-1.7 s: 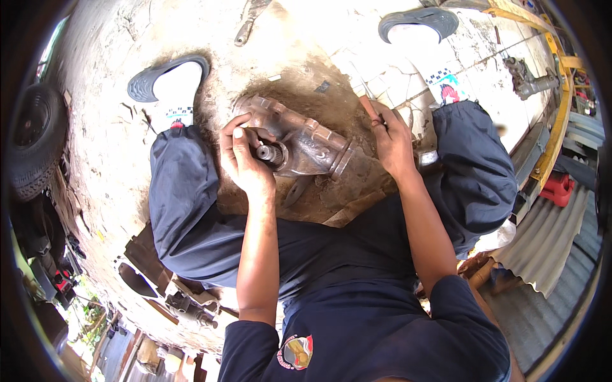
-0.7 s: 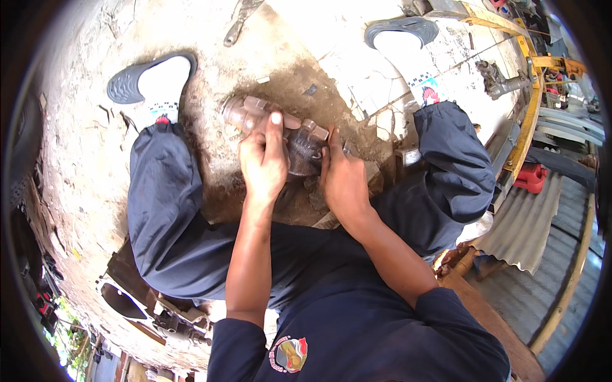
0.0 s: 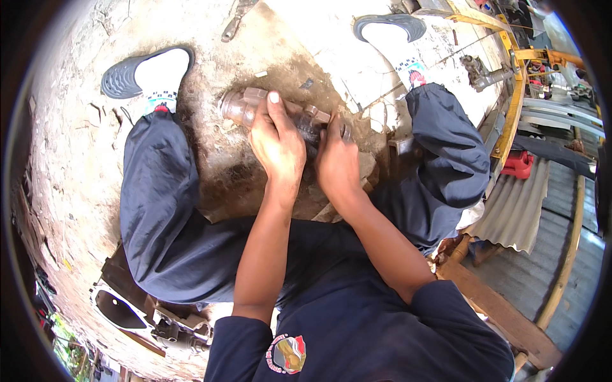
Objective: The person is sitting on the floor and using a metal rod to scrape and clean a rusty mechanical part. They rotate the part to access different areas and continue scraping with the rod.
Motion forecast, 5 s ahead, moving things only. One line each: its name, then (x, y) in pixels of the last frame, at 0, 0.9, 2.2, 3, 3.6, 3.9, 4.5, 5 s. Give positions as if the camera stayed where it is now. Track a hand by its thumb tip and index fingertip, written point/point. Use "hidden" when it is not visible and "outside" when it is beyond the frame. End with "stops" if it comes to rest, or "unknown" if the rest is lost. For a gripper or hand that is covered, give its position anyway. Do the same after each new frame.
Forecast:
rusty metal steering gear housing: (285, 122) (281, 120) (302, 126) (298, 124) (300, 121) (294, 124) (291, 120) (300, 123)
reddish strip of sandpaper: hidden hidden (341, 109) (320, 136) (333, 106) (339, 118) (329, 130) (324, 127)
left hand: (272, 96)/(293, 110) (279, 95)/(297, 113) (263, 103)/(282, 121) (263, 103)/(279, 122) (264, 106)/(279, 127) (267, 105)/(282, 122) (328, 139)/(320, 129) (321, 125)/(310, 126)
right hand: (325, 139)/(342, 118) (327, 130)/(341, 109) (345, 115)/(339, 107) (327, 134)/(324, 127) (340, 109)/(337, 100) (345, 126)/(337, 116) (340, 142)/(340, 135) (361, 139)/(360, 122)

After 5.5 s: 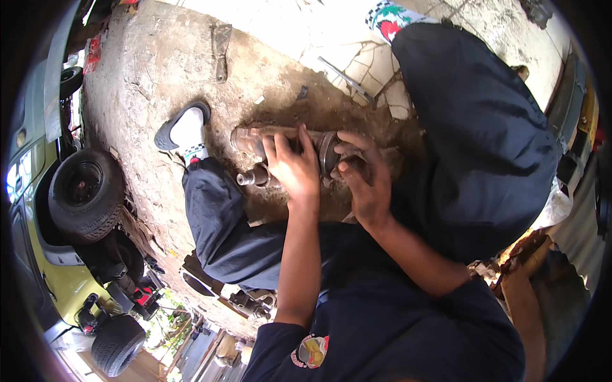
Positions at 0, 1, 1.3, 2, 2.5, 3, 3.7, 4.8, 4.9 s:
reddish strip of sandpaper: hidden hidden hidden hidden (303, 135) (305, 134) (303, 119) (305, 126) (306, 132)
left hand: (301, 128)/(291, 134) (303, 131)/(293, 126) (303, 138)/(292, 125) (301, 129)/(295, 123) (303, 134)/(297, 123) (303, 140)/(303, 128) (305, 126)/(299, 127) (307, 130)/(271, 125) (307, 138)/(264, 131)
right hand: (342, 165)/(341, 138) (333, 168)/(329, 146) (336, 162)/(334, 142) (351, 146)/(352, 128) (333, 78)/(331, 71) (326, 73)/(332, 64) (326, 81)/(335, 70) stops

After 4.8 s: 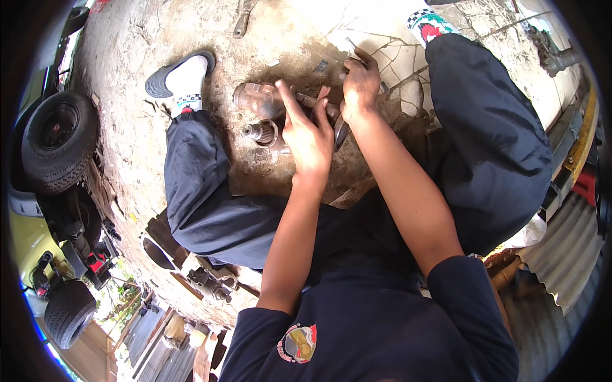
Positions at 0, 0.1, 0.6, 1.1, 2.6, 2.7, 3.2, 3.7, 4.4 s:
rusty metal steering gear housing: (290, 111) (291, 109) (291, 110) (288, 112) (267, 123) (268, 122) (287, 113) (287, 110) (290, 103)
reddish strip of sandpaper: (323, 93) (322, 99) (323, 90) (316, 86) (329, 106) (327, 107) hidden hidden hidden
left hand: (323, 98)/(288, 83) (321, 106)/(279, 88) (322, 98)/(284, 83) (319, 90)/(296, 85) (264, 118)/(250, 105) (273, 110)/(257, 97) (282, 107)/(272, 98) (291, 113)/(288, 103) (296, 117)/(290, 105)
right hand: (348, 61)/(354, 52) (349, 61)/(355, 52) (348, 61)/(353, 51) (341, 63)/(343, 53) (335, 105)/(335, 97) (335, 106)/(334, 98) (349, 99)/(356, 95) (338, 105)/(343, 103) (344, 100)/(345, 99)

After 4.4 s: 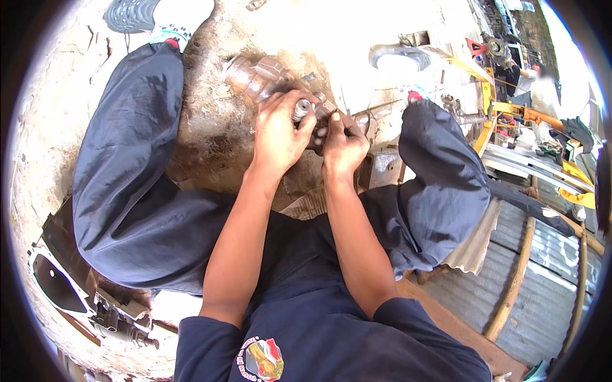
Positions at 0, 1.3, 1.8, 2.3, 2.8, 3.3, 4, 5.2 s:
rusty metal steering gear housing: (289, 97) (283, 100) (287, 103) (295, 107) (297, 107) (291, 105) stops
reddish strip of sandpaper: hidden hidden hidden (354, 98) (328, 113) hidden hidden (301, 98)
left hand: (310, 112)/(311, 99) (309, 110)/(309, 96) (311, 111)/(312, 94) (300, 106)/(294, 103) (292, 104)/(285, 104) (300, 110)/(290, 106) (314, 108)/(303, 105) (288, 99)/(278, 113)
right hand: (336, 113)/(331, 112) (336, 113)/(329, 113) (372, 92)/(367, 87) (360, 102)/(356, 96) (337, 120)/(335, 109) (334, 119)/(337, 112) (347, 135)/(343, 114) (315, 110)/(302, 99)

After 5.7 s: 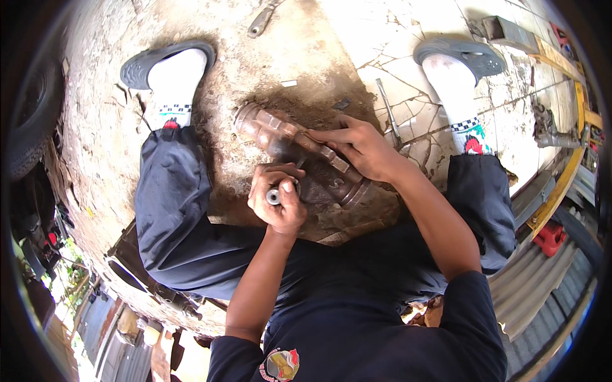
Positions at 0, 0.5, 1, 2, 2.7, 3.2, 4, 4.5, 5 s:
rusty metal steering gear housing: (301, 159) (303, 159) (303, 155) (300, 148) (299, 141) (296, 140) (294, 142) stops
left hand: (287, 176)/(289, 179) (300, 174)/(295, 179) (303, 173)/(298, 171) (323, 188)/(292, 175) (322, 185)/(292, 170) (321, 185)/(293, 171) (320, 180)/(289, 167) (321, 182)/(289, 168) (316, 182)/(286, 164)
right hand: (339, 149)/(317, 134) (341, 148)/(312, 138) (339, 140)/(321, 127) (322, 142)/(328, 146) (331, 151)/(333, 154) (335, 160)/(327, 150) (321, 145)/(325, 147) (319, 143)/(323, 143) (326, 148)/(326, 145)

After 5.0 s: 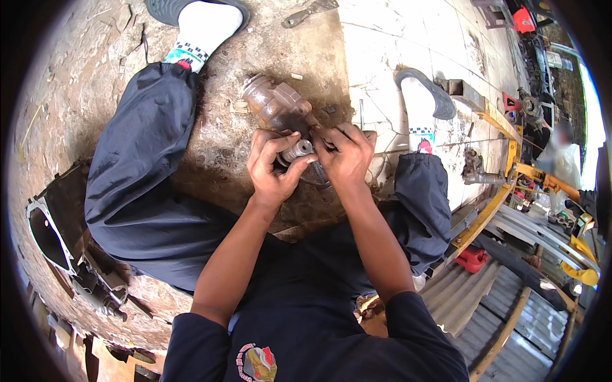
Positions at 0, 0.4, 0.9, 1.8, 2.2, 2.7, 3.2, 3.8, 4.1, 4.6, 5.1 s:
rusty metal steering gear housing: (290, 127) (297, 135) (290, 130) (294, 137) (294, 137) (293, 136) (292, 137) (292, 135) (292, 135) (293, 138) (300, 137)
reddish strip of sandpaper: hidden (342, 145) (346, 143) (354, 139) (314, 184) (312, 151) hidden hidden hidden (309, 159) hidden
left hand: (317, 156)/(294, 134) (313, 155)/(290, 132) (268, 138)/(282, 132) (251, 126)/(256, 128) (312, 193)/(309, 180) (310, 158)/(309, 148) (303, 170)/(310, 158) (309, 162)/(313, 151) (307, 156)/(314, 147) (305, 167)/(309, 159) (310, 153)/(312, 149)
right hand: (317, 136)/(320, 132) (347, 147)/(353, 140) (311, 127)/(314, 124) (352, 147)/(360, 135) (305, 211)/(317, 198) (361, 179)/(369, 167) (353, 178)/(361, 165) (357, 171)/(361, 163) (360, 169)/(364, 161) (355, 173)/(356, 165) (354, 180)/(354, 172)

